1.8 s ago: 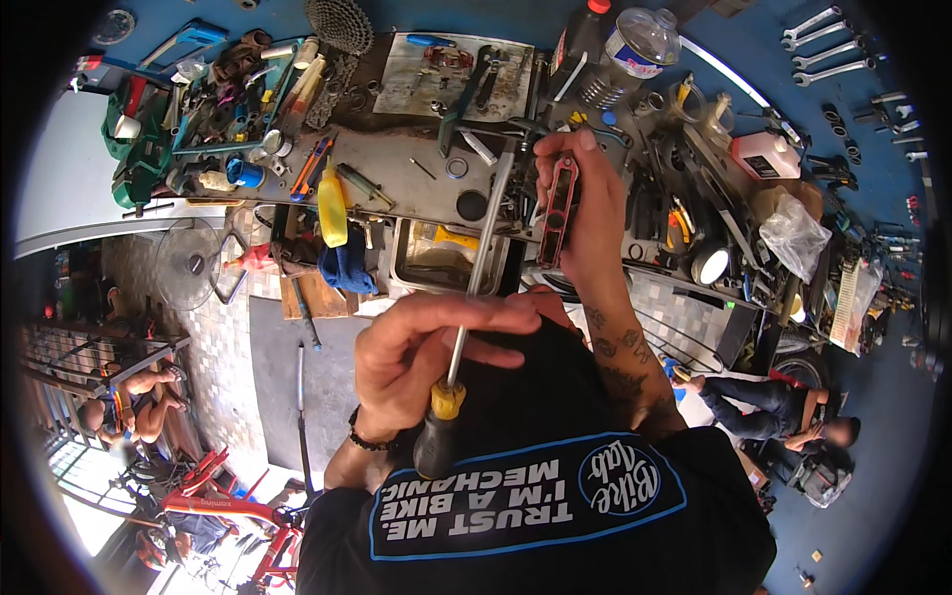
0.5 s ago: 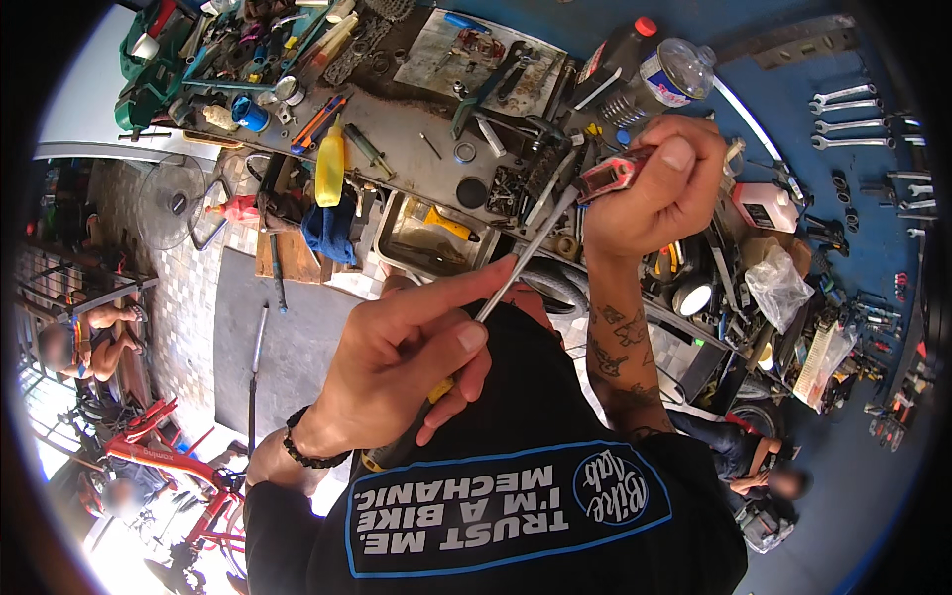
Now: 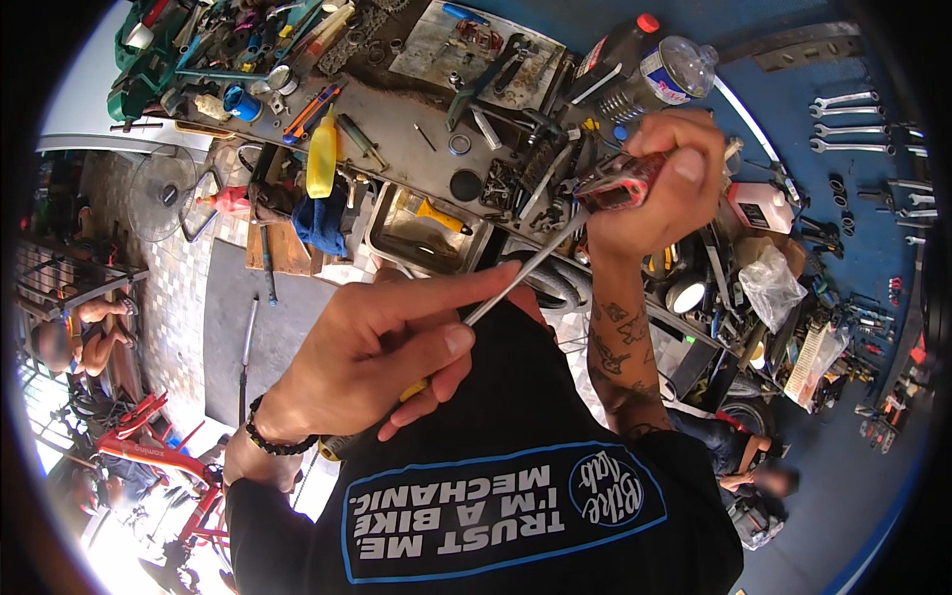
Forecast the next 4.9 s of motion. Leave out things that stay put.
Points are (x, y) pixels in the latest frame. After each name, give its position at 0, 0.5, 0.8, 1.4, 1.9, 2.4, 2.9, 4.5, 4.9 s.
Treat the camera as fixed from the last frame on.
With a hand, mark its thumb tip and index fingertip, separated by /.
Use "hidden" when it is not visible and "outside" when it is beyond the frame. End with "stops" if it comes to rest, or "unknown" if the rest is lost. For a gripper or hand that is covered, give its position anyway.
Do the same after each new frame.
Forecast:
screwdriver with black and yellow handle: (455, 336) (454, 334) (460, 336) (456, 366) (378, 332) (394, 300) (363, 293) (320, 340) (290, 337)
red bicycle pedal: (620, 183) (618, 183) (608, 176) (541, 203) (572, 192) (583, 190) (410, 182) (405, 159) (407, 149)
left hand: (454, 334)/(497, 265) (458, 332)/(502, 265) (462, 333)/(502, 266) (456, 360)/(514, 316) (388, 274)/(418, 256) (384, 329)/(390, 287) (366, 314)/(363, 307) (326, 360)/(309, 358) (296, 361)/(282, 363)
right hand: (688, 147)/(643, 137) (683, 135)/(635, 138) (671, 126)/(626, 131) (557, 110)/(524, 160) (595, 93)/(556, 137) (602, 114)/(572, 140) (389, 155)/(411, 156) (393, 181)/(394, 142) (395, 168)/(400, 133)

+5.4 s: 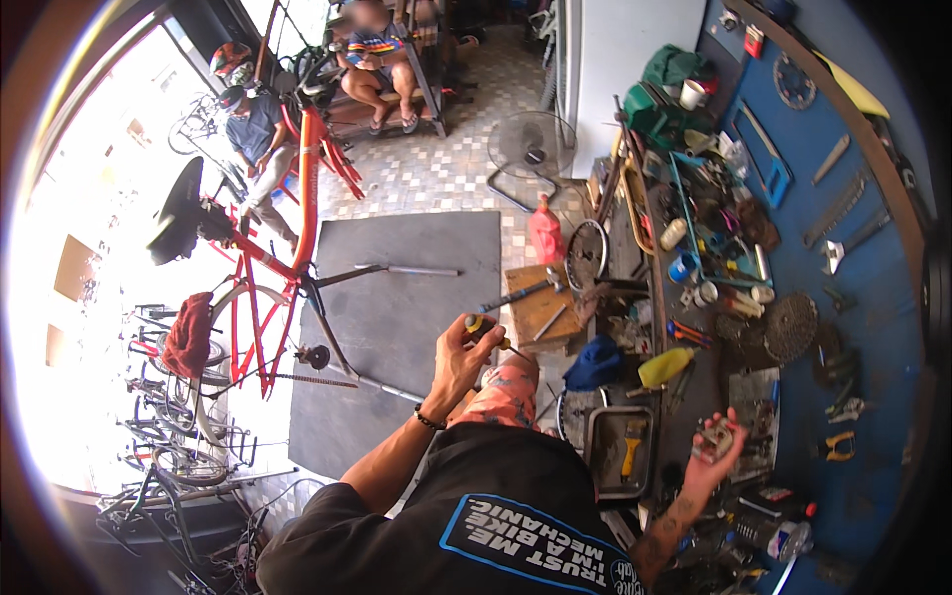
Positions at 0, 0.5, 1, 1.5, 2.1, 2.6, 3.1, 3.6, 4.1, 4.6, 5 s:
screwdriver with black and yellow handle: (497, 341) (407, 233) (310, 185) (368, 92) (591, 69) (652, 82) (647, 80) (646, 85) (645, 83) (638, 23) (659, 34)
red bicycle pedal: (716, 440) (549, 300) (485, 225) (542, 190) (659, 80) (665, 88) (661, 86) (658, 92) (658, 92) (655, 80) (655, 80)
metal vise handle: hidden hidden hidden hidden hidden (614, 100) (623, 113) (612, 165) (622, 118) (618, 134) (618, 134)
left hand: (500, 331)/(492, 327) (417, 231)/(414, 230) (333, 174)/(311, 161) (384, 85)/(356, 69) (602, 73)/(607, 68) (656, 88)/(663, 90) (652, 86)/(659, 88) (651, 92)/(658, 94) (649, 92)/(656, 94) (655, 0)/(647, 10) outside/(662, 5)
right hand: (742, 429)/(732, 409) (582, 281)/(544, 273) (498, 213)/(496, 215) (547, 187)/(548, 189) (659, 86)/(668, 81) (661, 112)/(668, 124) (619, 120)/(622, 124) (609, 153)/(609, 165) (633, 116)/(637, 104) (633, 94)/(620, 98) (649, 48)/(663, 49)

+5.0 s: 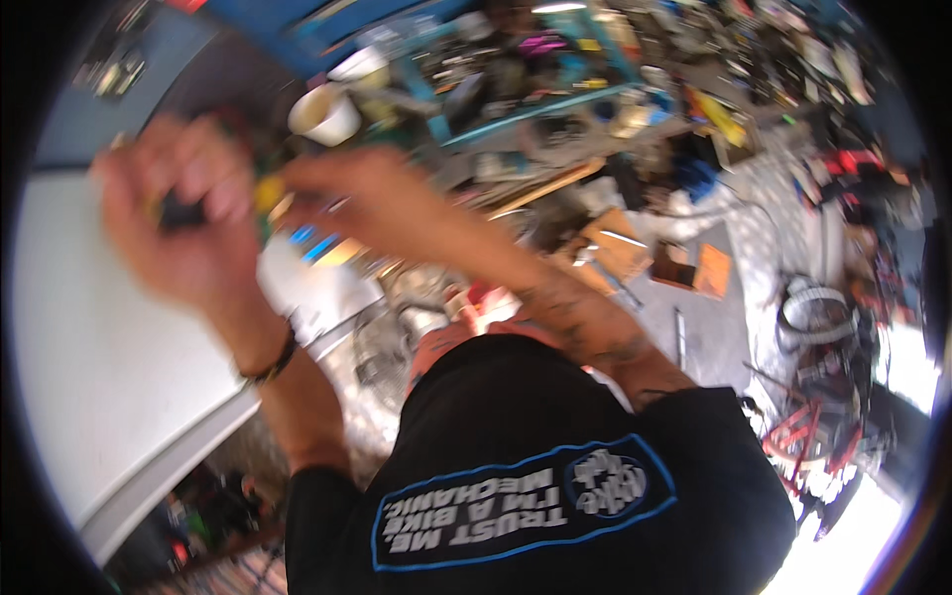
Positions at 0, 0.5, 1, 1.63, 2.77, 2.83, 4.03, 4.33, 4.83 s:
screwdriver with black and yellow handle: (268, 195) (681, 177) (705, 194) (749, 191) hidden hidden hidden hidden (222, 291)
dark blue cloth: (693, 176) (693, 176) (691, 177) (657, 249) (225, 219) (226, 220) (246, 249) (297, 193) (252, 239)
left hand: (89, 196)/(148, 203) (388, 250)/(438, 240) (533, 267)/(532, 271) (633, 286)/(623, 257) (64, 236)/(134, 193) (65, 233)/(135, 192) unknown
right hand: (301, 226)/(286, 182) (663, 190)/(670, 179) (700, 195)/(708, 189) (723, 228)/(712, 174) (367, 234)/(366, 168) (355, 236)/(354, 165) (337, 240)/(341, 155) (260, 259)/(259, 155) (66, 322)/(64, 204)

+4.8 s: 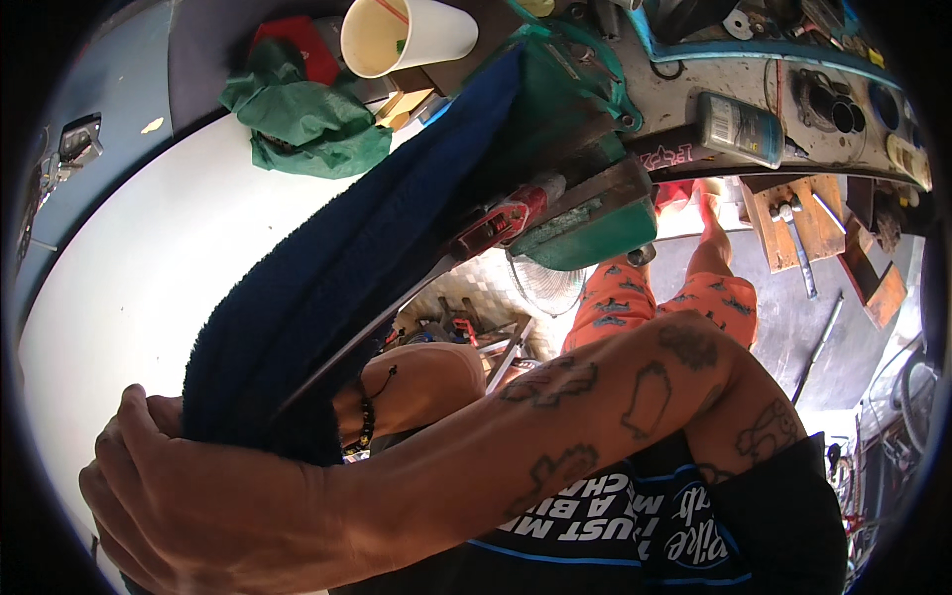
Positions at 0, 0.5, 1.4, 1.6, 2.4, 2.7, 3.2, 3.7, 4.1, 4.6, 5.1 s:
screwdriver with black and yellow handle: (305, 387) (315, 414) (316, 424) (315, 422) (310, 441) (316, 453) (319, 456) (264, 426) (239, 575) (268, 529) (285, 471)
dark blue cloth: (327, 283) (334, 299) (336, 306) (335, 305) (356, 299) (364, 313) (371, 317) (235, 462) (293, 465) (449, 309) (578, 278)
left hand: (159, 559)/(100, 458) (181, 586)/(121, 487) outside/(128, 494) outside/(123, 488) outside/(107, 451) outside/(108, 450) outside/(111, 449) (171, 572)/(127, 410) (201, 481)/(174, 391) (411, 289)/(419, 241) (618, 247)/(616, 219)
right hand: (200, 555)/(131, 508) (212, 546)/(156, 492) (211, 548)/(178, 495) (205, 540)/(176, 487) (186, 528)/(169, 486) (205, 548)/(183, 502) (224, 581)/(191, 509) (121, 456)/(133, 303) (220, 575)/(165, 546) unknown

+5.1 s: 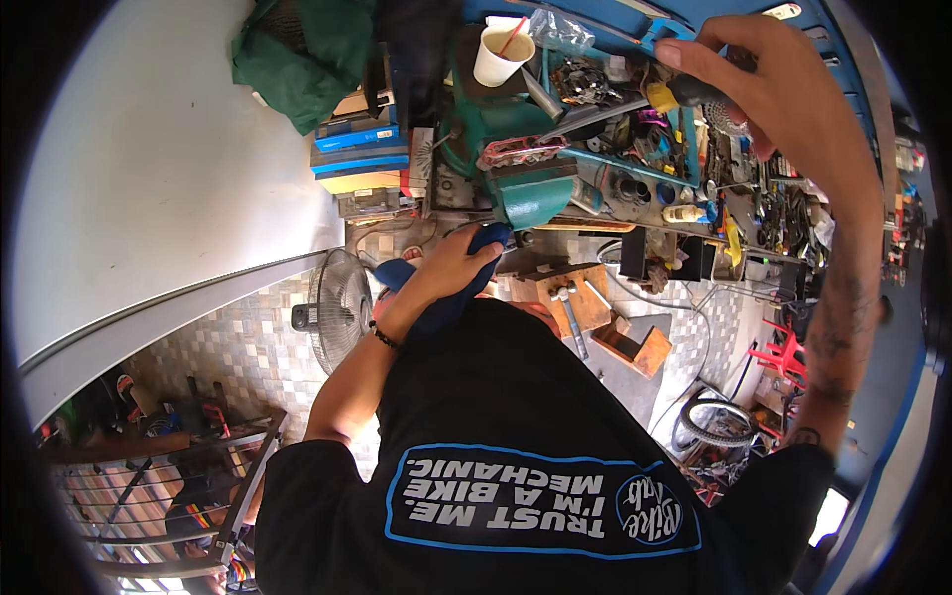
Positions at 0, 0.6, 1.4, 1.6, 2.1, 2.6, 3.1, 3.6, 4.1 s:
screwdriver with black and yellow handle: (652, 100) (611, 57) (629, 78) (646, 65) (639, 95) (607, 74) (601, 63) (590, 68) (577, 180)
dark blue cloth: (446, 283) (422, 169) (435, 237) (442, 241) (447, 239) (470, 180) (475, 178) (475, 178) (462, 194)
left hand: (498, 247)/(486, 238) (453, 110)/(443, 105) (450, 192)/(448, 197) (459, 202)/(453, 205) (465, 179)/(453, 168) (510, 140)/(518, 127) (552, 137)/(551, 121) (552, 134)/(544, 127) (540, 122)/(546, 111)
right hand: (678, 38)/(712, 56) outside (812, 16)/(726, 7) outside (759, 14)/(704, 13) (667, 40)/(696, 63) (680, 48)/(696, 59) (701, 68)/(708, 70) (690, 29)/(688, 26)

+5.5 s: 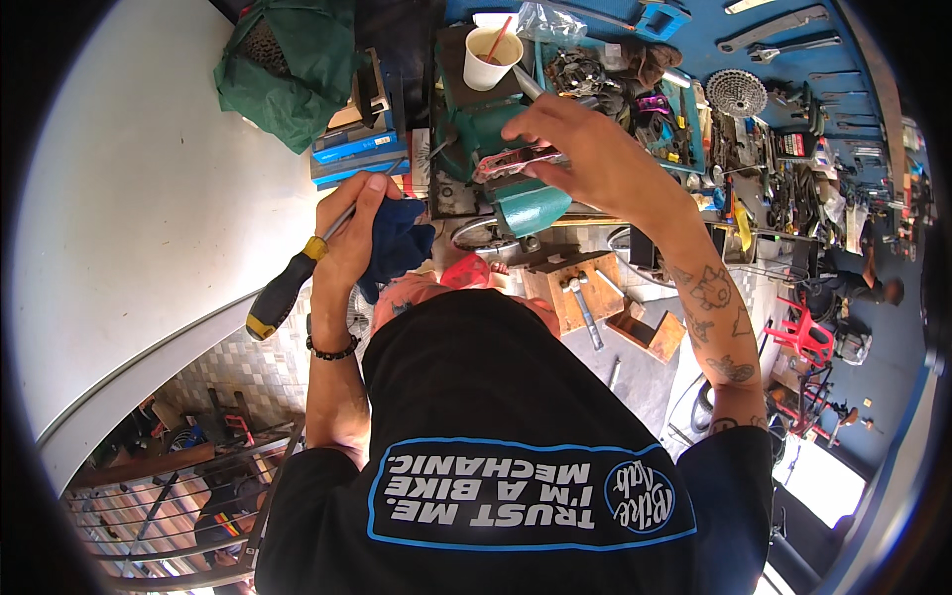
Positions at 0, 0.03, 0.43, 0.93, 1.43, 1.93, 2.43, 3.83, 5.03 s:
screwdriver with black and yellow handle: (318, 244) (318, 244) (325, 239) (415, 236) (453, 225) (463, 220) (450, 211) (422, 197) (411, 555)
red bicycle pedal: (518, 161) (518, 161) (510, 156) (512, 157) (512, 154) (520, 151) (513, 150) (493, 139) (388, 459)
dark blue cloth: (396, 244) (396, 244) (398, 241) (456, 198) (468, 181) (476, 180) (469, 215) (460, 214) (461, 439)
metal vise handle: hidden hidden hidden hidden hidden hidden (516, 233) (549, 215) (503, 226)
left hand: (379, 175)/(390, 195) (381, 177)/(391, 196) (383, 176)/(395, 196) (458, 168)/(462, 153) (505, 179)/(494, 144) (516, 179)/(502, 139) (509, 170)/(501, 141) (480, 147)/(471, 120) (414, 502)/(356, 458)
right hand: (538, 162)/(526, 146) (539, 162)/(528, 146) (538, 156)/(527, 138) (531, 160)/(523, 138) (530, 158)/(523, 137) (622, 161)/(610, 169) (539, 211)/(520, 214) (596, 203)/(584, 208) (515, 190)/(494, 207)

